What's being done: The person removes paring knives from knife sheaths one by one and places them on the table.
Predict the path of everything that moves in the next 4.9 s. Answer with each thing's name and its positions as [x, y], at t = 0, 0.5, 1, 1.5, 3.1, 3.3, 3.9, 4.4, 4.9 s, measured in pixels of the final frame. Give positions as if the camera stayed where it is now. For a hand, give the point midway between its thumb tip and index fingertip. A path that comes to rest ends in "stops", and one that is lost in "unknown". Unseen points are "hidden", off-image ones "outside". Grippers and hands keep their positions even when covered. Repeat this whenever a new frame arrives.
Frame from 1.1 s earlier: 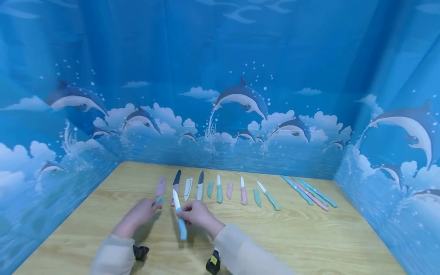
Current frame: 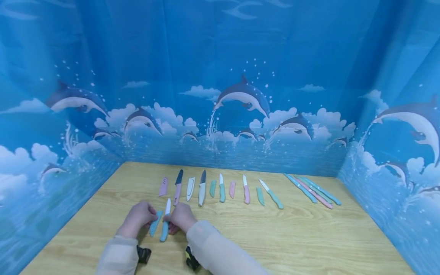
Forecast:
blue-handled paring knife: [304, 190] [304, 190] [304, 190] hidden [298, 191] [302, 191] [308, 180] [294, 178] [264, 190]
blue knife sheath: [291, 180] [291, 180] [291, 180] [291, 180] [292, 184] [294, 185] [299, 174] [281, 170] [249, 185]
left hand: [154, 218] [154, 218] [154, 218] [154, 218] [154, 219] [154, 219] [156, 218] [161, 195] [212, 185]
right hand: [165, 222] [176, 207] [227, 176] [291, 180] [301, 194] [304, 197] [310, 181] [291, 179] [260, 192]

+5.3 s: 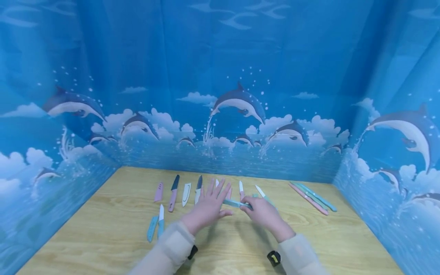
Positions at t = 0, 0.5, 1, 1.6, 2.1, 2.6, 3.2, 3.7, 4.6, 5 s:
blue-handled paring knife: [244, 205] [242, 208] [238, 215] [235, 220] [236, 221] stops
blue knife sheath: [231, 202] [233, 207] [228, 214] [225, 221] [225, 221] [225, 221] [223, 223] stops
left hand: [231, 198] [234, 214] [229, 221] [225, 228] stops
right hand: [240, 208] [236, 211] [231, 217] [228, 223] [228, 223] [228, 225] [230, 225] [232, 225] stops

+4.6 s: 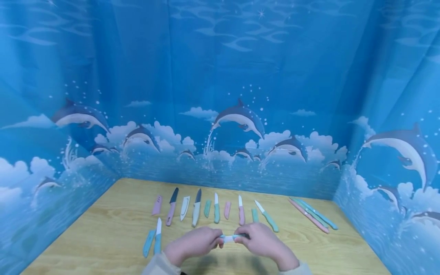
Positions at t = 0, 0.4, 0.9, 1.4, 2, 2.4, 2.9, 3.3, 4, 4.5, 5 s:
blue-handled paring knife: [236, 237] [237, 236] [239, 235] [240, 235] [240, 235] [241, 235] [241, 235] [243, 234] [239, 231] [209, 247] [193, 254]
blue knife sheath: [221, 238] [220, 236] [220, 236] [219, 235] [219, 235] [219, 235] [218, 235] [217, 236] [193, 226] [184, 231] [177, 243]
left hand: [222, 245] [221, 244] [221, 243] [221, 242] [221, 242] [222, 243] [220, 242] [219, 243] [193, 229] [182, 232] [177, 235]
right hand: [232, 241] [233, 240] [234, 238] [236, 237] [236, 237] [237, 237] [238, 237] [239, 236] [236, 232] [207, 246] [191, 255]

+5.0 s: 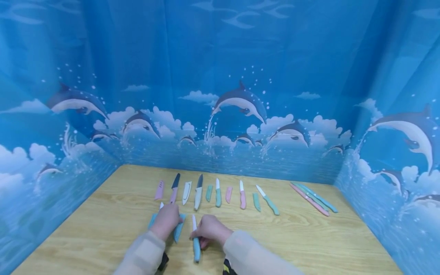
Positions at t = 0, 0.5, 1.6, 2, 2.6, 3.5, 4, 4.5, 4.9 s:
blue-handled paring knife: [195, 238] [190, 234] [190, 230] stops
pink-handled paring knife: [313, 202] [313, 202] [313, 202] [313, 202] [312, 202] [310, 201] [311, 201] [312, 201] [291, 199]
pink knife sheath: [297, 189] [297, 189] [297, 189] [297, 189] [297, 189] [298, 190] [299, 191] [301, 193] [278, 193]
right hand: [193, 239] [188, 238] [209, 219] [266, 188] [296, 193] [309, 206] unknown

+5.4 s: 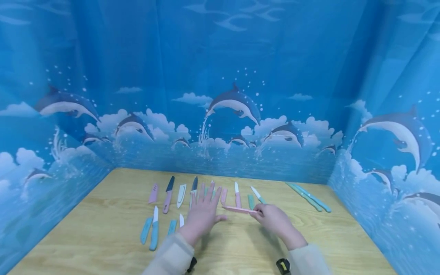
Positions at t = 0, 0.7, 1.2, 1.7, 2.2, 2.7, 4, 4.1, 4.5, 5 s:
pink-handled paring knife: [252, 212] [247, 219] [242, 223] [240, 223] [241, 223] stops
pink knife sheath: [236, 209] [236, 219] [231, 224] stops
left hand: [224, 203] [236, 221] [231, 231] [231, 230] [230, 233] stops
right hand: [251, 216] [242, 223] [237, 225] [238, 224] [238, 225] stops

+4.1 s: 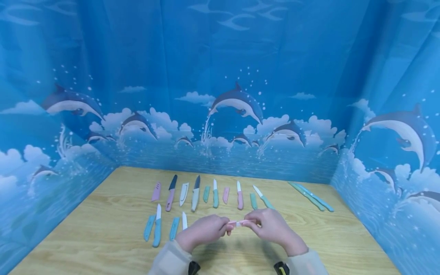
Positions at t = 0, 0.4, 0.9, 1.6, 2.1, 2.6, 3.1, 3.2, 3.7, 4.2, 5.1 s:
pink-handled paring knife: [245, 222] [246, 222] [246, 222] [247, 221] [247, 220] [249, 220] [249, 220] [249, 220] [250, 220] [253, 219] [256, 209]
pink knife sheath: [231, 223] [230, 224] [230, 223] [230, 223] [230, 222] [229, 222] [229, 222] [229, 222] [228, 222] [227, 221] [214, 206]
left hand: [232, 232] [231, 232] [230, 232] [230, 231] [230, 229] [229, 229] [229, 229] [229, 229] [228, 228] [227, 228] [215, 209]
right hand: [242, 225] [242, 225] [243, 225] [244, 224] [246, 223] [246, 223] [247, 222] [247, 222] [248, 222] [249, 221] [253, 209]

